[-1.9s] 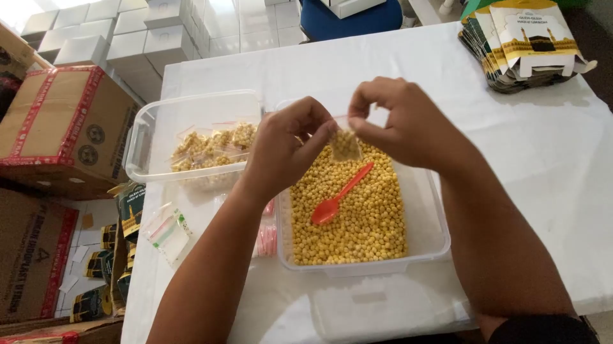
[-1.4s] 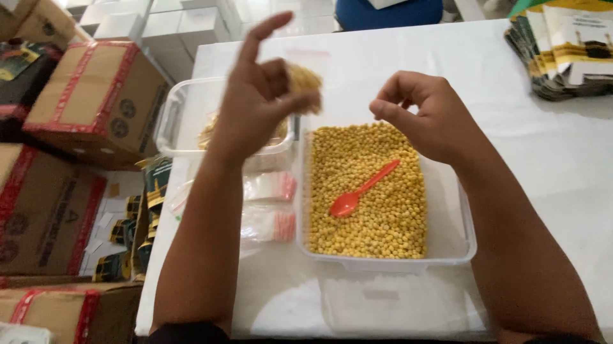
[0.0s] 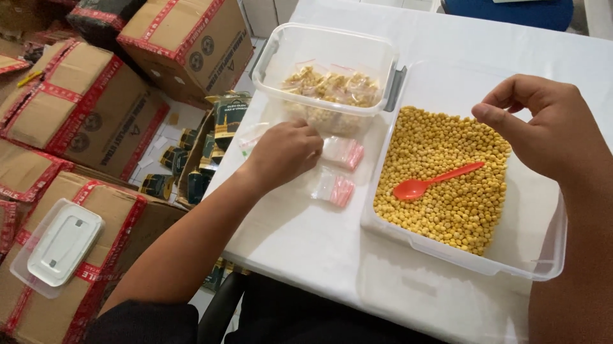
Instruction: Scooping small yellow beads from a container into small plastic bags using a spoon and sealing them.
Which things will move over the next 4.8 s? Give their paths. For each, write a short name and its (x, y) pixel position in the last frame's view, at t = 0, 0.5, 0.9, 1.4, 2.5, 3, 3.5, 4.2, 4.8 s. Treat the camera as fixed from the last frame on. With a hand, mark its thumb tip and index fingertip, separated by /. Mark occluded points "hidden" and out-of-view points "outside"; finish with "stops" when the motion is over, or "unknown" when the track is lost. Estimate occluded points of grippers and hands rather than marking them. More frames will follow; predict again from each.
small clear zip bag: hidden (410, 106) (514, 94) (493, 120) (511, 96) (510, 93) (510, 100) (520, 100) (512, 106)
left hand: (316, 152)/(312, 157) (371, 109)/(373, 104) (510, 93)/(567, 35) (486, 120)/(549, 72) (521, 86)/(509, 101) (520, 87)/(516, 94) (500, 101)/(484, 106) (525, 127)/(563, 68) (524, 123)/(557, 79)
right hand: (477, 109)/(485, 118) (491, 102)/(497, 108) (515, 109)/(523, 111) (489, 130)/(484, 131) (507, 96)/(502, 106) (506, 94)/(502, 97) (513, 102)/(521, 114) (535, 96)/(531, 117) (520, 89)/(535, 118)

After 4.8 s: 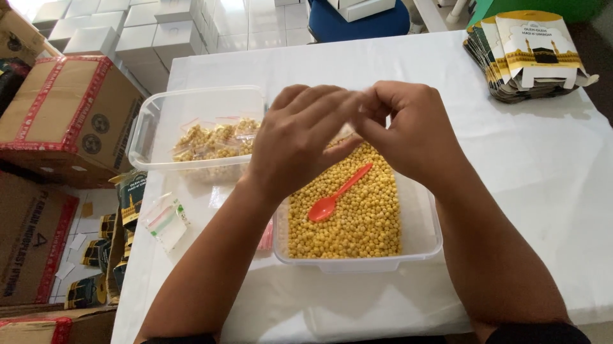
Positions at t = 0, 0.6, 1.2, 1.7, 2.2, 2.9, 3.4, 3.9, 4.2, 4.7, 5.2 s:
red plastic spoon: (335, 198) (335, 198) (335, 198) (340, 214) (314, 128) (322, 183) (330, 202) (350, 179) (375, 160) (402, 117) (375, 134)
small clear zip bag: (348, 126) (350, 125) (339, 105) (334, 107) (325, 112) (327, 110) (331, 109) (331, 111) (337, 119) (339, 138) (333, 145)
left hand: (365, 135)/(364, 99) (365, 130)/(361, 101) (353, 121)/(343, 76) (351, 122)/(343, 78) (343, 119)/(338, 79) (347, 124)/(340, 82) (347, 127)/(338, 84) (345, 126)/(342, 85) (352, 133)/(344, 103) (361, 151)/(354, 120) (368, 157)/(362, 130)
right hand: (347, 111)/(367, 130) (363, 122)/(375, 133) (363, 123)/(371, 144) (358, 199)/(365, 203) (350, 136)/(345, 138) (353, 175)/(351, 180) (337, 190)/(338, 198) (363, 168)/(365, 175) (390, 153)/(391, 157) (421, 108)/(418, 115) (390, 125)/(403, 128)

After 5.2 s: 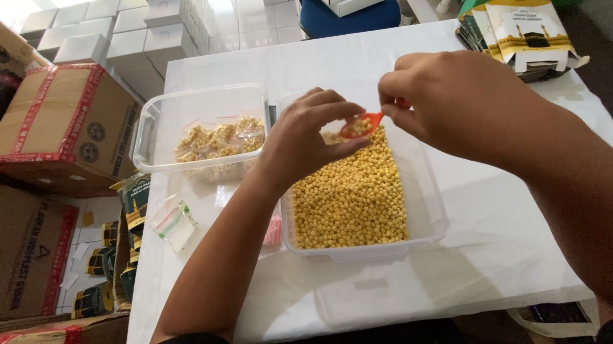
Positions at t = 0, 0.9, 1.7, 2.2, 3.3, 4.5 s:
red plastic spoon: (377, 118) (384, 106) (350, 188) (413, 112) (409, 79) (357, 67)
small clear zip bag: (335, 133) (342, 125) (328, 91) (335, 122) (345, 110) (340, 110)
left hand: (370, 142)/(364, 116) (366, 134)/(359, 110) (340, 97)/(334, 72) (359, 131)/(354, 104) (360, 121)/(353, 87) (358, 116)/(351, 89)
right hand: (390, 109)/(403, 112) (419, 93)/(438, 106) (357, 179)/(372, 189) (432, 107)/(429, 111) (433, 68)/(446, 74) (336, 98)/(361, 113)

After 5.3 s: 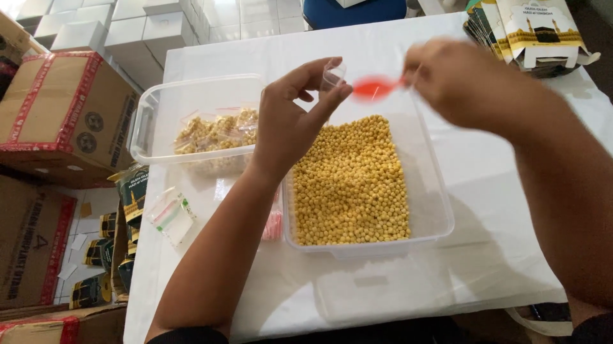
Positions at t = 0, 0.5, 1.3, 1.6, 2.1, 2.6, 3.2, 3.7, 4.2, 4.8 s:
red plastic spoon: (388, 86) (353, 186) (390, 132) (408, 93) (402, 91) (405, 79) (342, 209) stops
small clear zip bag: (332, 79) (337, 93) (333, 109) (338, 113) (341, 115) (340, 112) (340, 121) (352, 98) (354, 100) (348, 96)
left hand: (346, 88)/(340, 62) (355, 98)/(348, 72) (361, 115)/(359, 91) (364, 124)/(356, 94) (366, 123)/(357, 95) (361, 118)/(350, 105) (368, 113)/(329, 112) (344, 83)/(338, 87) (344, 87)/(342, 92) (353, 95)/(334, 84)
right hand: (411, 74)/(407, 86) (360, 177)/(360, 182) (407, 128)/(402, 130) (433, 88)/(430, 87) (425, 86)/(429, 86) (432, 82)/(437, 77) (356, 113)/(364, 108) (365, 82)/(370, 82) (362, 86)/(365, 89) (367, 81)/(368, 86)

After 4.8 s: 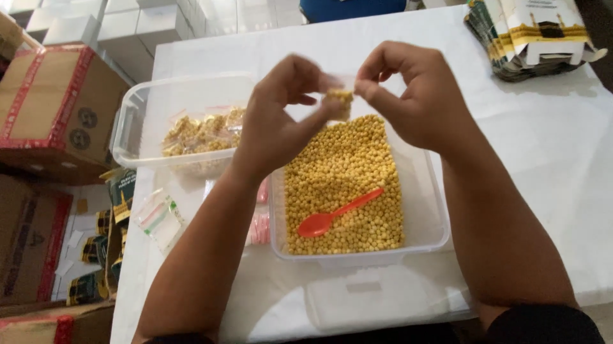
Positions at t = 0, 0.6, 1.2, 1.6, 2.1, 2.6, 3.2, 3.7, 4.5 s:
small clear zip bag: (338, 99) (183, 74) hidden hidden hidden hidden hidden hidden hidden
small clear zip bag: hidden hidden hidden hidden (278, 149) (338, 88) (344, 100) (342, 107) (343, 108)
left hand: (343, 99)/(323, 87) (180, 62)/(167, 38) (228, 206)/(228, 186) (237, 210)/(226, 208) (270, 145)/(274, 149) (313, 64)/(296, 50) (344, 98)/(347, 104) (335, 112)/(325, 121) (353, 116)/(354, 81)
right hand: (359, 84)/(361, 89) (349, 83)/(355, 92) (342, 95)/(350, 100) (345, 94)/(353, 97) (337, 155)/(326, 127) (346, 92)/(343, 100) (332, 114)/(355, 126) (354, 104)/(376, 123) (347, 100)/(365, 114)

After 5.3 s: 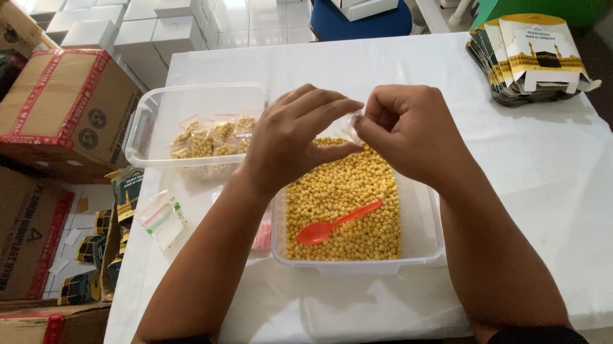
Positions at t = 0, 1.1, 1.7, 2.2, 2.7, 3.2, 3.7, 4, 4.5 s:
red plastic spoon: (333, 226) (323, 185) (348, 189) (413, 121) (406, 125) (377, 130) (340, 213) (340, 215) (408, 141)
small clear zip bag: (348, 128) (342, 121) (339, 122) (340, 135) (342, 139) (335, 140) (333, 109) (328, 109) (336, 130)
left hand: (361, 140)/(357, 107) (352, 134)/(347, 104) (350, 137)/(349, 109) (359, 149)/(354, 124) (364, 155)/(358, 123) (361, 149)/(357, 129) (350, 113)/(342, 90) (341, 109)/(338, 90) (356, 141)/(353, 119)
right hand: (357, 121)/(375, 139) (350, 180)/(348, 186) (361, 178)/(364, 184) (429, 118)/(437, 117) (421, 119)/(434, 119) (408, 118)/(424, 140) (353, 195)/(359, 208) (349, 208)/(368, 214) (426, 139)/(434, 146)

